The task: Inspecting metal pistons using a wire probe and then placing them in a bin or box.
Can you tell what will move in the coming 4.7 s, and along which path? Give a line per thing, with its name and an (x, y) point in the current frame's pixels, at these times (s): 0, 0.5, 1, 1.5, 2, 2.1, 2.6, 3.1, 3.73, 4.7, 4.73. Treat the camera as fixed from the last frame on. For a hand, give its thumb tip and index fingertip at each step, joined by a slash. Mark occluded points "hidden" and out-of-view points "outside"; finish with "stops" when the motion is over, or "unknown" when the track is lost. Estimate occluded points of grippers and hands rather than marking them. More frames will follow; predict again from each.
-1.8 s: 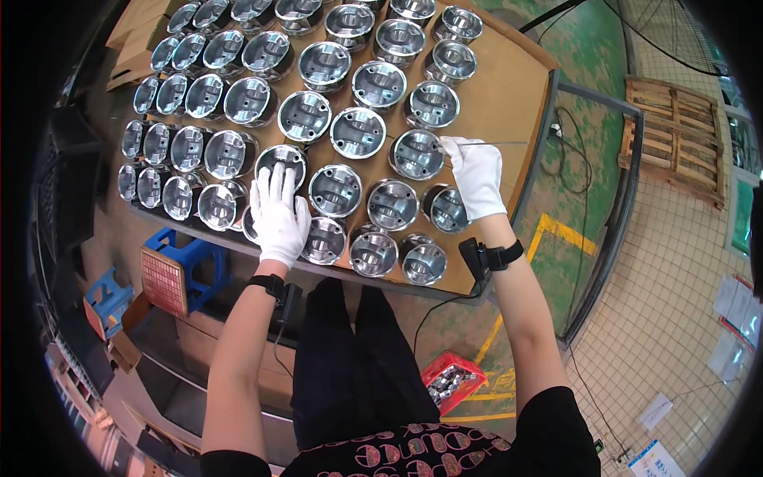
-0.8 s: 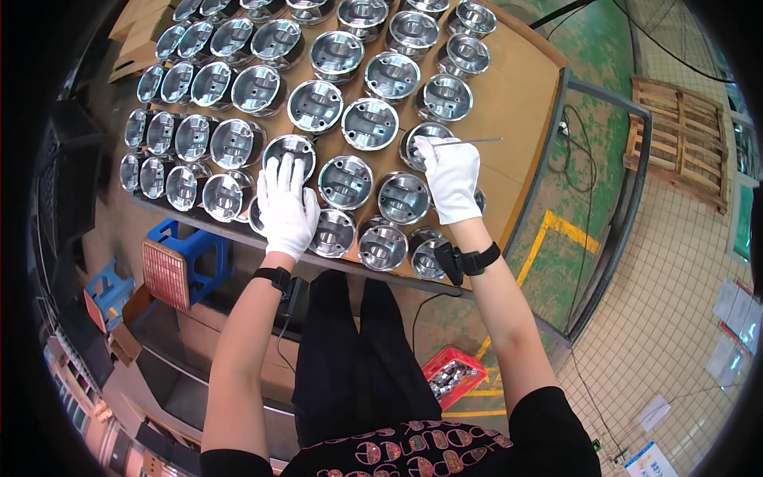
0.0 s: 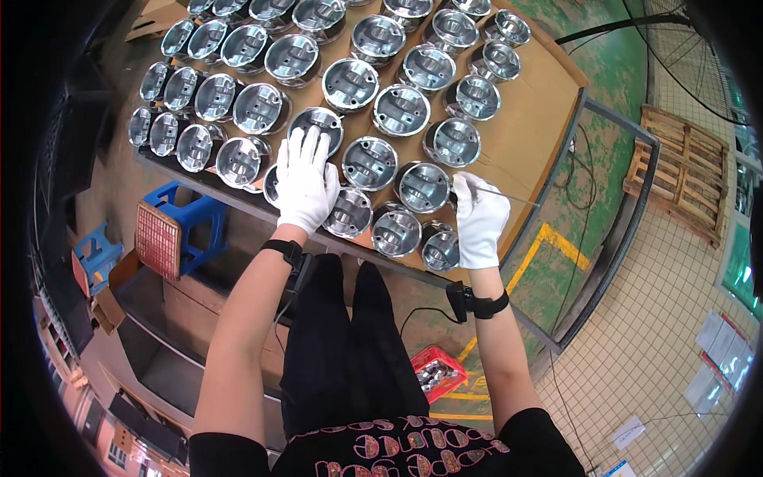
thin metal wire probe: (486, 192) (503, 246) (473, 232) (453, 213) (484, 256) (471, 225) (460, 215) (448, 211) (435, 198) (539, 260) (540, 266)
shiny metal piston: (423, 187) (423, 187) (423, 187) (423, 187) (423, 187) (423, 187) (423, 187) (423, 187) (423, 187) (416, 174) (413, 172)
left hand: (327, 166)/(323, 135) (327, 166)/(323, 134) (327, 165)/(324, 135) (326, 166)/(323, 136) (327, 166)/(324, 135) (326, 164)/(323, 134) (325, 164)/(322, 133) (326, 163)/(322, 132) (322, 164)/(319, 133) (418, 200)/(417, 197) (416, 198)/(414, 197)
right hand: (457, 179)/(461, 180) (483, 228)/(476, 227) (449, 216)/(451, 218) (424, 195)/(429, 197) (457, 234)/(455, 233) (442, 209)/(446, 210) (423, 196)/(428, 198) (413, 192)/(420, 196) (409, 186)/(419, 193) (550, 255)/(537, 248) (553, 261)/(539, 254)

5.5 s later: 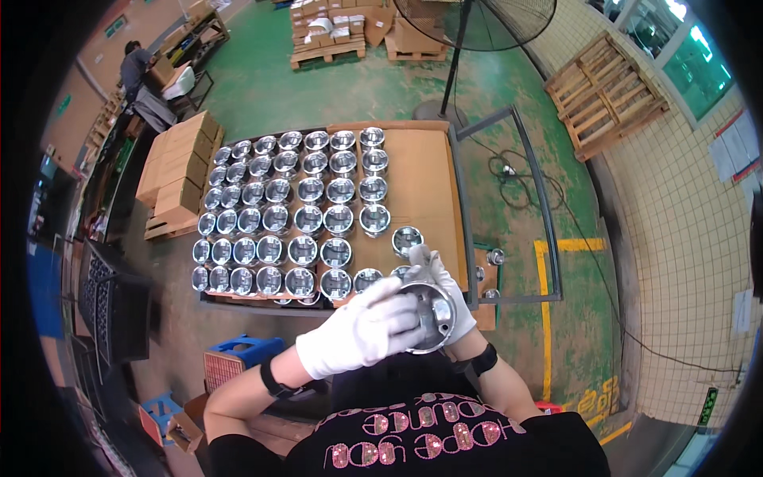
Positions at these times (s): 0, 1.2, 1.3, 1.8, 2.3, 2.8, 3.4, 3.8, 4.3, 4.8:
thin metal wire probe: hidden (404, 210) (403, 209) (419, 210) (512, 227) (448, 169) (441, 195) (447, 224) (448, 206) (409, 264)
shiny metal piston: (424, 317) (417, 324) (420, 324) (409, 296) (349, 291) (353, 321) (372, 316) (361, 308) (329, 336) (306, 359)
left hand: (394, 339)/(423, 328) (423, 355)/(408, 288) (426, 353)/(412, 290) (444, 329)/(372, 259) (381, 316)/(335, 253) (383, 348)/(347, 279) (392, 343)/(369, 280) (381, 336)/(367, 277) (353, 364)/(334, 321) (333, 388)/(310, 349)
right hand: (439, 256)/(418, 247) (466, 245)/(431, 226) (465, 241)/(431, 225) (458, 224)/(425, 211) (586, 213)/(523, 200) (416, 185)/(408, 206) (402, 236)/(408, 243) (401, 256)/(409, 265) (425, 211)/(421, 221) (393, 264)/(395, 269)

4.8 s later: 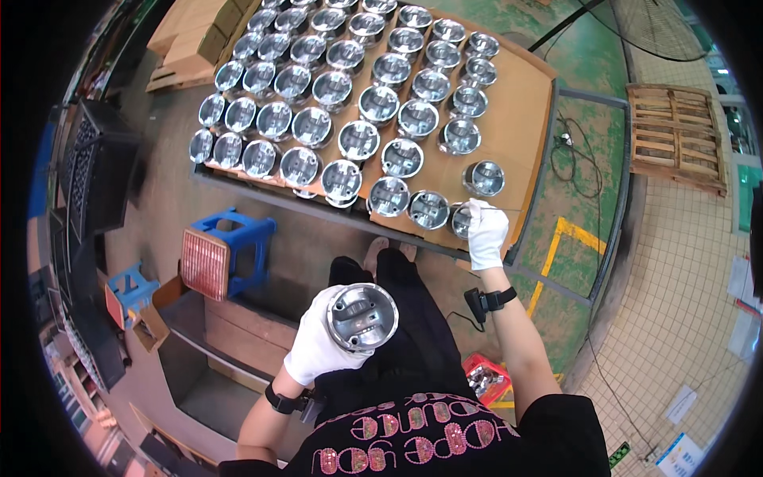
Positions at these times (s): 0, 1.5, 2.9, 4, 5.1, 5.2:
thin metal wire probe: (486, 209) (496, 254) (586, 272) (591, 251) (472, 202) (472, 202)
shiny metal piston: (361, 317) (390, 311) (452, 303) (521, 165) stops
left hand: (372, 345)/(355, 290) (392, 346)/(373, 280) (444, 336)/(446, 276) (514, 236)/(505, 221) (357, 328)/(353, 327) (357, 328)/(353, 327)
right hand: (470, 202)/(466, 206) (503, 240)/(477, 251) (601, 265)/(575, 258) (585, 246)/(573, 241) (458, 204)/(456, 204) (457, 204)/(455, 205)

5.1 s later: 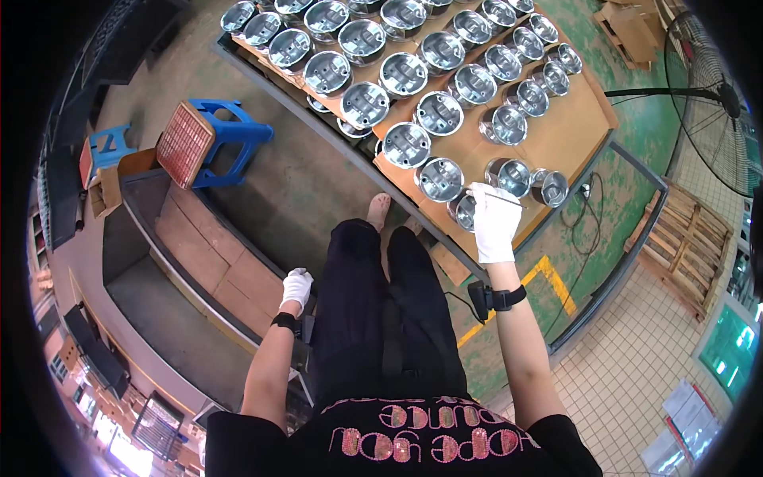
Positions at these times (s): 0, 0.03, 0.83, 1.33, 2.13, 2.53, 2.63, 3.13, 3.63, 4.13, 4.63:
thin metal wire probe: (492, 196) (492, 195) (494, 191) (513, 224) (532, 258) (527, 249) (522, 252) (486, 239) (567, 234) (563, 204) (538, 188)
left hand: (309, 271)/(305, 268) (308, 271)/(305, 268) (309, 267)/(306, 264) (310, 255)/(308, 251) (308, 241)/(305, 237) (303, 248)/(300, 246) stops
right hand: (477, 190)/(473, 190) (476, 189)/(473, 190) (468, 184)/(465, 180) (483, 208)/(476, 208) (515, 236)/(509, 238) (508, 225)/(505, 228) (502, 226)/(502, 230) (470, 217)/(472, 220) (550, 212)/(541, 211) (558, 193)/(551, 193) (523, 175)/(521, 183)

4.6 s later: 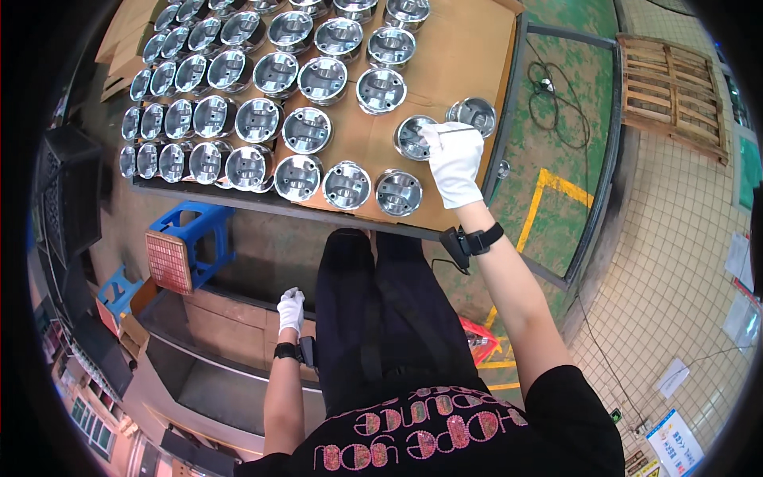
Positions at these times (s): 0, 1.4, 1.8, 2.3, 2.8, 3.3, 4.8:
thin metal wire probe: (446, 131) (521, 199) (529, 203) (519, 213) (552, 239) hidden (93, 190)
shiny metal piston: (473, 116) (473, 116) (473, 116) (473, 116) (475, 114) (478, 172) (119, 314)
shiny metal piston: (416, 137) (369, 138) (361, 137) (370, 139) (370, 139) (370, 139) hidden
left hand: (298, 290)/(297, 288) (376, 162)/(371, 159) (369, 159)/(366, 152) (380, 207)/(382, 201) (484, 131)/(448, 104) (484, 177)/(463, 158) (125, 304)/(125, 307)
right hand: (421, 129)/(426, 137) (530, 194)/(519, 193) (529, 197)/(521, 196) (521, 206)/(513, 207) (551, 237)/(543, 232) (553, 243)/(536, 248) (88, 182)/(95, 193)

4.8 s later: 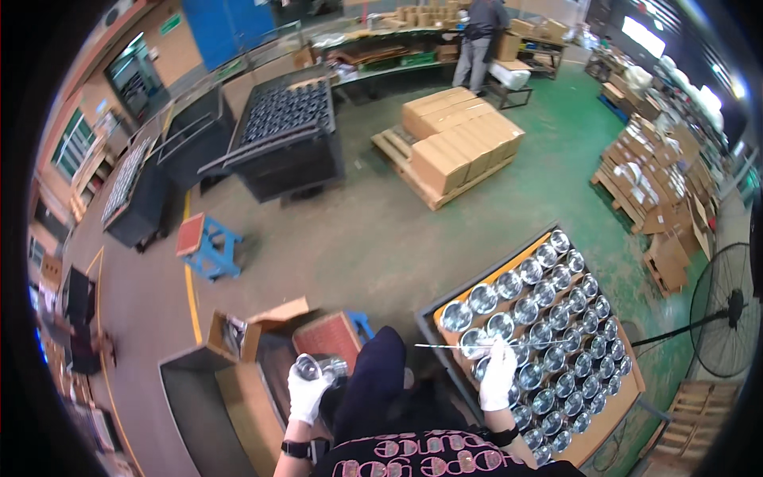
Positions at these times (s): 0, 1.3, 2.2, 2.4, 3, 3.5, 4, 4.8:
thin metal wire probe: (489, 346) (520, 186) (587, 125) (596, 128) (600, 101) (598, 87) (588, 70) (576, 56)
shiny metal piston: (316, 371) (424, 158) (509, 117) (519, 113) (530, 100) (536, 93) (536, 95) (539, 45)
left hand: (331, 373)/(313, 363) (432, 162)/(431, 164) (512, 126)/(511, 127) (514, 120)/(515, 119) (517, 133)/(510, 133) (537, 97)/(529, 96) (541, 101)/(533, 103) (539, 49)/(534, 47)
right hand: (498, 341)/(483, 345) (519, 173)/(512, 174) (592, 118)/(585, 124) (598, 120)/(594, 125) (599, 96)/(596, 101) (597, 83)/(594, 87) (587, 67)/(585, 70) (575, 55)/(574, 57)

